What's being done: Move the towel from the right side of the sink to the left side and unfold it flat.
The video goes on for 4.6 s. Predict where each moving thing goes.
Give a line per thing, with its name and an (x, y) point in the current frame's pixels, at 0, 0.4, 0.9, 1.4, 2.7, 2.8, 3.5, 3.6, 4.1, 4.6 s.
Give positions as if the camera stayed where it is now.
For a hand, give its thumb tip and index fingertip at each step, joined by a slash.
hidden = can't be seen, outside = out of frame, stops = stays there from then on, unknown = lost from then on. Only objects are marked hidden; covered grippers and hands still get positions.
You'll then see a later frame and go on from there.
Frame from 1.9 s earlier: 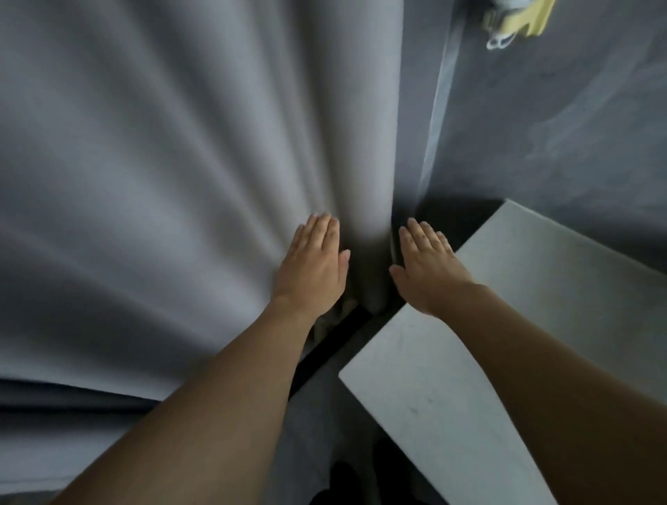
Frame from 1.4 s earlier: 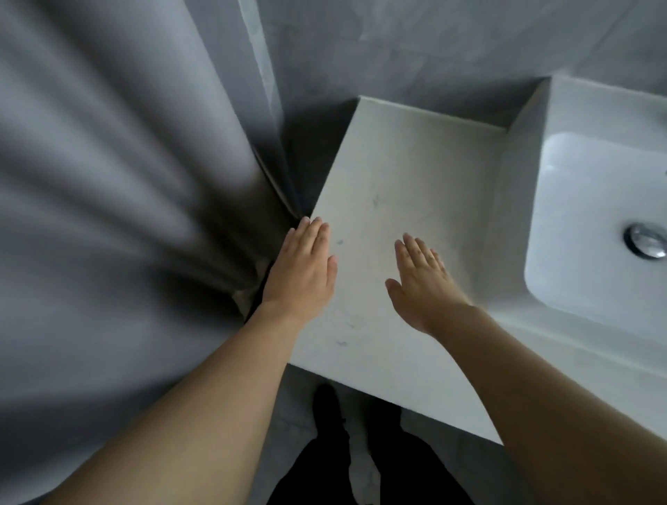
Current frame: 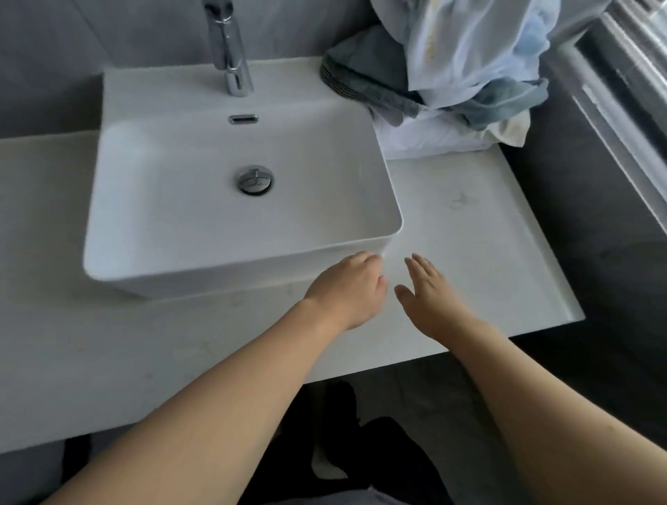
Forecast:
white hotel towel with gold lettering: (469, 47) (469, 47) (469, 47) (469, 47) (551, 103) (520, 152) (442, 240) stops
light blue striped towel: (534, 37) (534, 37) (534, 37) (534, 37) (534, 37) (534, 37) (534, 37) (534, 37) outside (553, 82)
left hand: (381, 271)/(376, 270) (470, 181)/(459, 167) (478, 81)/(464, 62) (529, 15)/outside (579, 111)/(579, 108) (541, 154)/(537, 155) (489, 120)/(477, 102) (498, 71)/(485, 46) outside (567, 44)/(538, 64)
right hand: (396, 282)/(408, 254) (487, 199)/(490, 172) (534, 79)/(539, 48) (551, 8)/outside (576, 88)/(569, 62) (541, 144)/(527, 120) (536, 105)/(532, 93) (545, 68)/(547, 46) (522, 32)/(529, 15) (568, 68)/(562, 57)

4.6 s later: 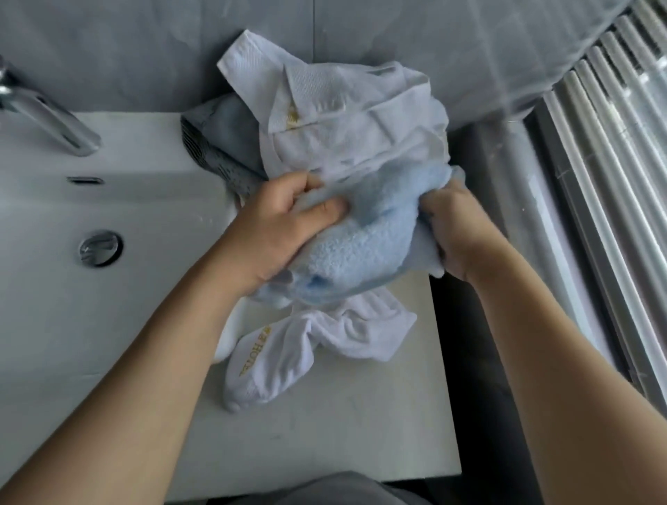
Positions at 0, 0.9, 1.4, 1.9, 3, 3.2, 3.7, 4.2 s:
light blue striped towel: (360, 229) (379, 363) stops
white hotel towel with gold lettering: (349, 115) (349, 115) (351, 119) (335, 120) (330, 322) stops
gray terry towel: (224, 141) (224, 141) (224, 141) (224, 141) (224, 141) (224, 141) (325, 169) (328, 211)
left hand: (351, 198)/(340, 204) (288, 200)/(287, 171) (338, 106)/(322, 86) (282, 102)/(286, 95) (295, 207)/(298, 191) (323, 155)/(323, 112) (297, 147)/(295, 135) (260, 197)/(257, 167)
right hand: (406, 201)/(388, 192) (380, 189)/(371, 159) (380, 132)/(396, 85) (376, 138)/(393, 114) (376, 206)/(362, 197) (393, 156)/(390, 131) (341, 207)/(363, 154) (376, 202)/(385, 172)

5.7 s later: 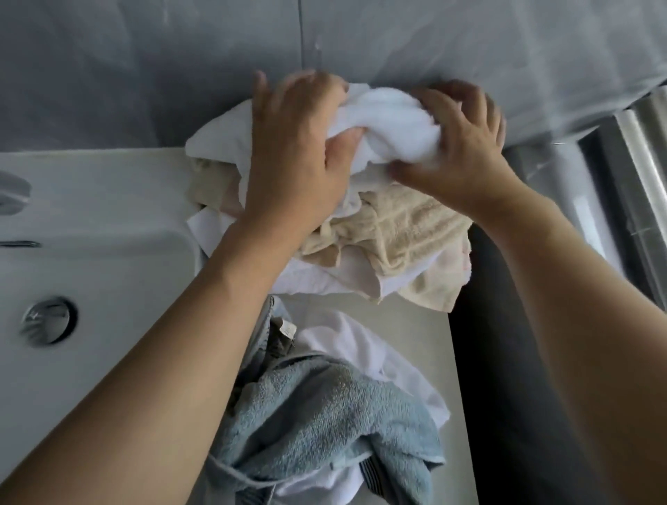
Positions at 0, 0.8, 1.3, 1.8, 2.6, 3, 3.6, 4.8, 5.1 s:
plain white towel: (365, 130) (342, 380) (332, 385) (395, 327) stops
cream towel with red print: (386, 224) (386, 224) (386, 224) (386, 224) (328, 202) (340, 291) (381, 431) (305, 406) (305, 406)
white hotel towel with gold lettering: (313, 273) (313, 273) (313, 273) (313, 273) (313, 273) (313, 273) (313, 273) (313, 273) (340, 202)
left hand: (349, 120)/(336, 105) (256, 390)/(278, 368) (267, 404)/(267, 368) (275, 324)/(265, 289) (279, 205)/(267, 197) (334, 304)/(324, 285) (343, 370)/(343, 336) (342, 219)/(340, 172) (346, 208)/(332, 170)
right hand: (390, 164)/(413, 100) (335, 415)/(340, 399) (332, 396)/(350, 376) (367, 308)/(373, 289) (389, 172)/(401, 157) (405, 287)/(388, 240) (414, 435)/(447, 438) (378, 219)/(404, 161) (396, 192)/(403, 186)

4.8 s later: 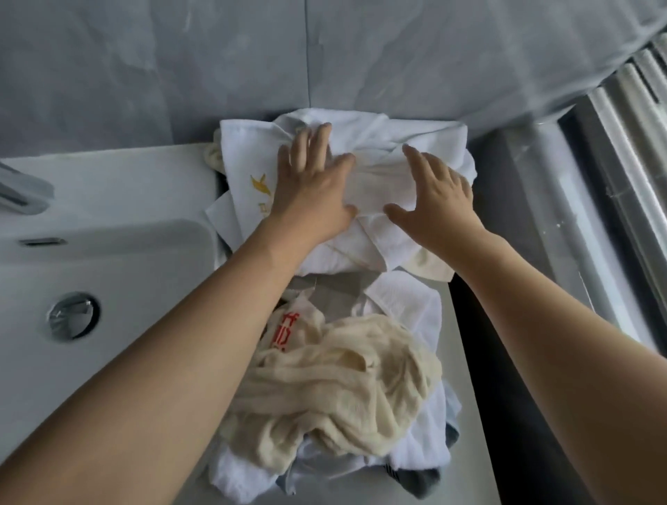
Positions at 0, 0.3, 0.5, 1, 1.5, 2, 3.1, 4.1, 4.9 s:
white hotel towel with gold lettering: (354, 187) (353, 185) (358, 186) (343, 210) (352, 207) (353, 343) (424, 254) stops
cream towel with red lettered band: (429, 266) (429, 266) (429, 266) (429, 266) (429, 266) (429, 266) (353, 183) (332, 301) (336, 349)
left hand: (352, 204)/(347, 157) (355, 192)/(339, 156) (341, 183)/(332, 168) (332, 173)/(301, 153) (304, 228)/(288, 212) (328, 394)/(316, 344) (329, 203)/(325, 146) (219, 379)/(223, 349) (319, 451)/(311, 352)
right hand: (387, 202)/(410, 143) (403, 174)/(409, 168) (406, 164)/(411, 168) (400, 169)/(432, 144) (407, 173)/(397, 143) (352, 323)/(356, 283) (351, 226)/(396, 145) (414, 312)/(405, 316) (356, 375)/(376, 317)

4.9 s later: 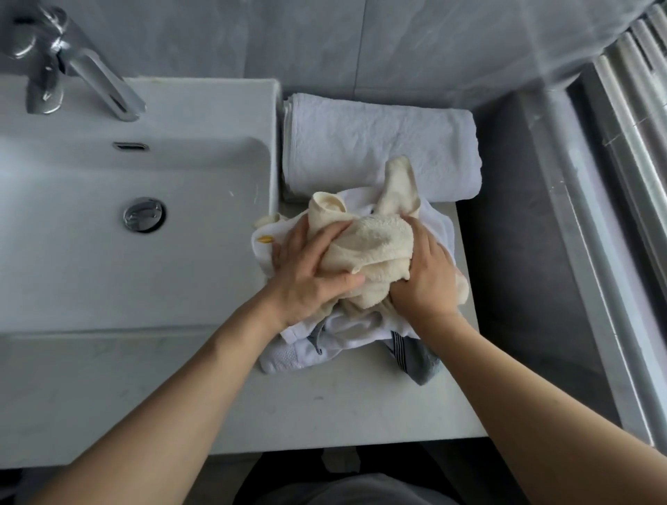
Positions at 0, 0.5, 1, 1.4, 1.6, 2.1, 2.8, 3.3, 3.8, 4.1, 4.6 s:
cream towel with red lettered band: (367, 245) (373, 241) (322, 241) (232, 256) (142, 268) outside outside outside outside outside outside
left hand: (362, 274)/(356, 217) (351, 270)/(346, 222) (259, 241)/(262, 233) (132, 258)/(127, 256) (24, 276)/(13, 279) outside outside outside outside outside outside
right hand: (385, 255)/(403, 218) (402, 254)/(416, 216) (375, 253)/(376, 221) (249, 270)/(249, 242) (138, 287)/(131, 255) outside outside outside outside outside outside

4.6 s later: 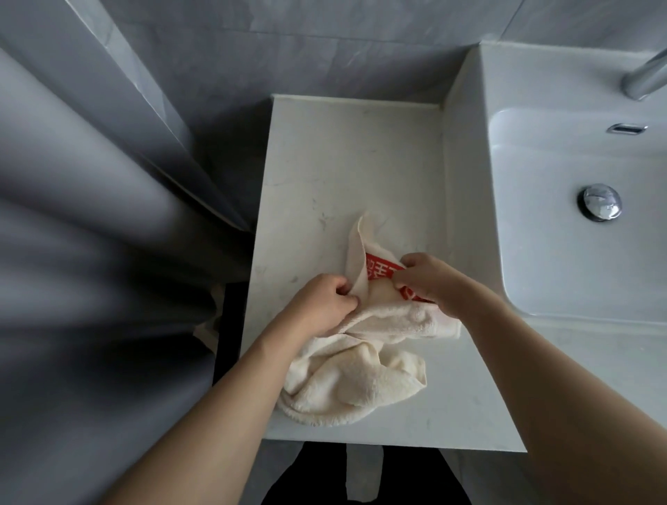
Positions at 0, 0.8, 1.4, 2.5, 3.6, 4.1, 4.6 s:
cream towel with red lettered band: (363, 338) (347, 296) (346, 287) (356, 229) (355, 222) (359, 231) (359, 242)
left hand: (354, 297)/(340, 304) (298, 212)/(268, 215) (274, 210)/(282, 183) (333, 156)/(315, 128) (333, 196)/(321, 164) (332, 195)/(320, 160) (329, 192)/(317, 160)
right hand: (401, 285)/(395, 284) (385, 267)/(392, 224) (384, 211)/(406, 191) (387, 152)/(395, 126) (388, 146)/(398, 118) (373, 187)/(384, 155) (421, 239)/(433, 208)

